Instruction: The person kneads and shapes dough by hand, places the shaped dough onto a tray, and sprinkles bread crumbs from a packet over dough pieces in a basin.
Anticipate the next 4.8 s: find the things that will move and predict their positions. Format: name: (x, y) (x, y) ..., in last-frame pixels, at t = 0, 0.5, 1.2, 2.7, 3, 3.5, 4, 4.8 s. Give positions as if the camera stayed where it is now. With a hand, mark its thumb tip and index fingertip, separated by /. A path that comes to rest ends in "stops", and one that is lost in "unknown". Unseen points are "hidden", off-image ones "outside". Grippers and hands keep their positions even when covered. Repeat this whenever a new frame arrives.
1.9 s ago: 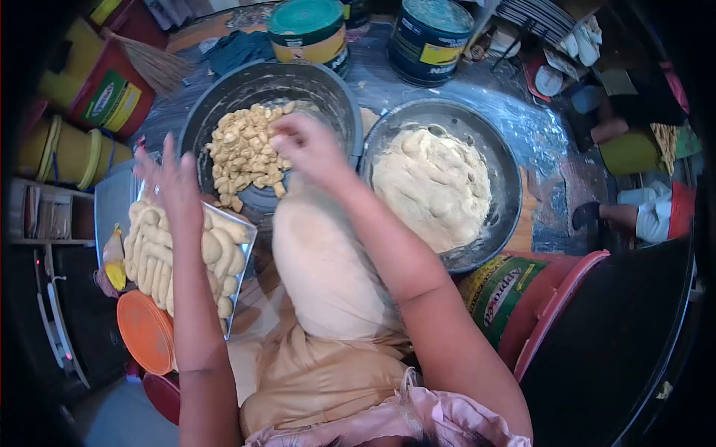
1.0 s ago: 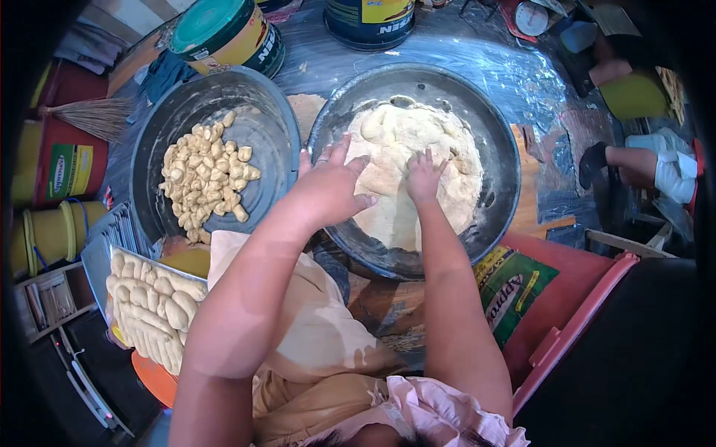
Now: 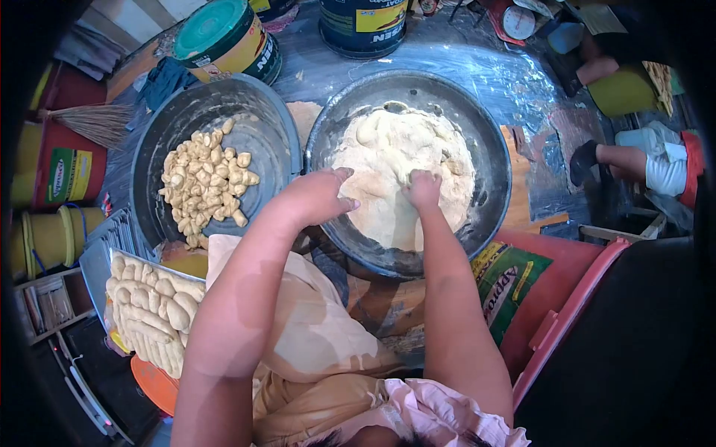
short dough rope: hidden (397, 160) (375, 218) (347, 216) (353, 235) (164, 222) (74, 327) (105, 313)
left hand: (354, 205)/(347, 170) (348, 201)/(342, 170) (330, 207)/(322, 175) (340, 222)/(330, 191) (340, 249)/(343, 202) (101, 270)/(102, 257) (82, 351)/(77, 343) (115, 324)/(110, 318)
right hand: (405, 189)/(413, 177) (411, 164)/(416, 169) (368, 215)/(381, 195) (358, 219)/(360, 209) (349, 207)/(341, 195) (261, 229)/(263, 210) (76, 309)/(71, 299) (120, 313)/(118, 306)

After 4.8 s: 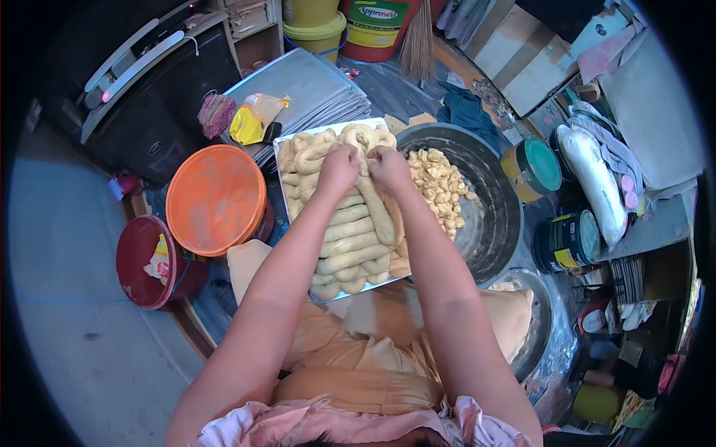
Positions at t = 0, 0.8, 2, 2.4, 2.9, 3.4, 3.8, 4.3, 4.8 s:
short dough rope: (360, 135) (381, 142) hidden hidden hidden hidden hidden hidden hidden
long dough rope: hidden hidden hidden hidden (497, 339) (519, 345) (552, 349) (506, 336) (506, 338)
left hand: (360, 156)/(355, 143) (377, 165)/(375, 147) (551, 325)/(549, 306) (550, 334)/(547, 316) (545, 333)/(540, 317) (546, 334)/(539, 318) (548, 335)/(541, 319) (540, 334)/(535, 317) (543, 338)/(538, 323)
right hand: (372, 163)/(372, 157) (386, 182)/(392, 171) (484, 344)/(500, 345) (486, 345)/(495, 344) (497, 340)/(503, 339) (535, 348)/(533, 349) (566, 354)/(566, 352) (498, 340)/(506, 339) (501, 340)/(504, 342)

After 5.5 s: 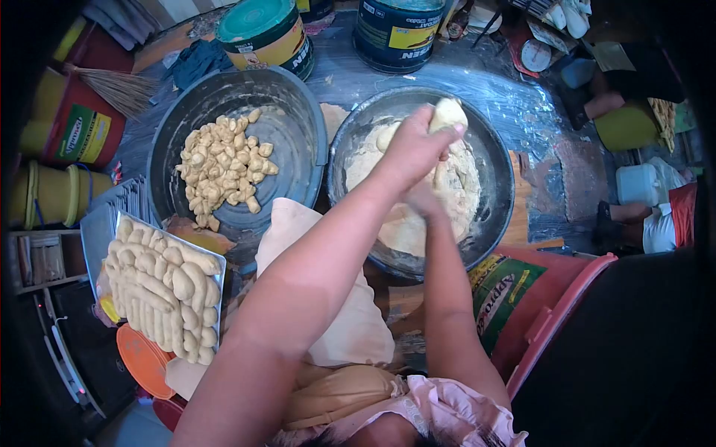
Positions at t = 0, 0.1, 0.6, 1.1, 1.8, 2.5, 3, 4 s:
long dough rope: (445, 121) (428, 106) (390, 228) (393, 199) (386, 204) (444, 194) (407, 187) (412, 197)
left hand: (462, 128)/(454, 122) (445, 114)/(437, 109) (383, 169)/(370, 147) (385, 180)/(377, 156) (395, 186)/(389, 157) (419, 206)/(424, 191) (388, 175)/(378, 141) (404, 183)/(392, 158)
right hand: (394, 177)/(394, 165) (365, 216)/(368, 212) (429, 200)/(431, 199) (428, 167)/(444, 170) (393, 234)/(389, 224) (483, 226)/(486, 199) (431, 202)/(443, 190) (416, 218)/(420, 213)

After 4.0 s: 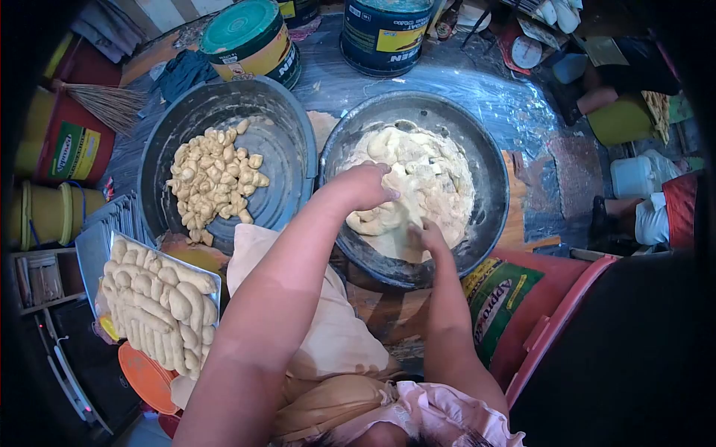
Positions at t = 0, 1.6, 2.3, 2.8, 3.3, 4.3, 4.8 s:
long dough rope: (405, 207) (371, 175) (124, 353) (77, 400) (82, 375) (97, 363) (95, 362)
left hand: (396, 196)/(383, 170) outside unknown
right hand: (410, 225)/(414, 219) (355, 223)/(364, 223) unknown

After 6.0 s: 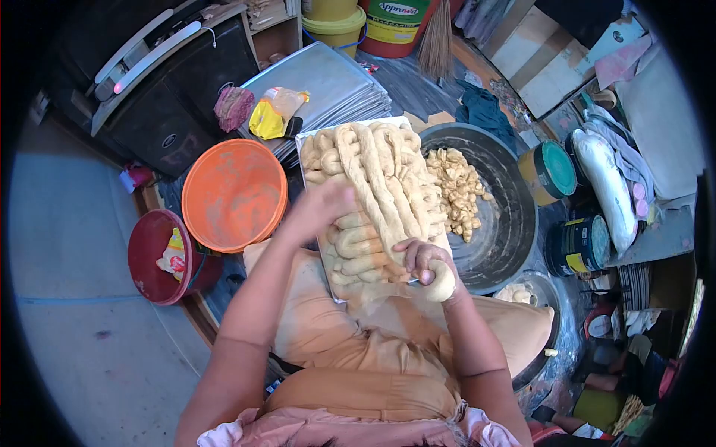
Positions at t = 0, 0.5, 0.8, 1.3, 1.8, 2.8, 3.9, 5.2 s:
long dough rope: (369, 196) (378, 203) (377, 205) (375, 200) (364, 216) (363, 202) (363, 190) (363, 190)
left hand: (353, 197)/(354, 194) (372, 175)/(357, 158) (378, 181)/(366, 152) (411, 325)/(406, 283) (340, 175)/(357, 164) (346, 143)/(334, 139) (595, 294)/(600, 265) (548, 315)/(547, 296)
right hand: (419, 279)/(425, 276) (421, 305)/(420, 301) (423, 298)/(412, 300) (386, 266)/(396, 254) (375, 282)/(381, 252) (379, 285)/(379, 260) (556, 289)/(560, 285) (500, 299)/(504, 300)

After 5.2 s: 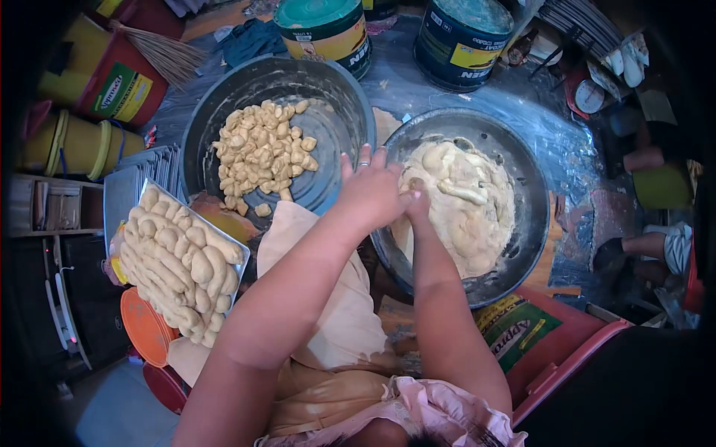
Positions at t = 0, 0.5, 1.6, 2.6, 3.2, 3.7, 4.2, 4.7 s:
short dough rope: hidden hidden (410, 236) (379, 238) (172, 283) (158, 272) (165, 288) (165, 288)
left hand: (413, 195)/(394, 166) (415, 201)/(396, 171) (430, 223)/(416, 192) (360, 279)/(368, 228) (171, 327)/(159, 312) (167, 307)/(140, 295) (273, 239)/(228, 172) (402, 195)/(396, 153)
right hand: (398, 191)/(410, 184) (426, 184)/(433, 177) (396, 250)/(412, 233) (359, 265)/(353, 232) (163, 282)/(159, 271) (147, 268)/(141, 255) (391, 186)/(399, 177) (397, 220)/(406, 212)

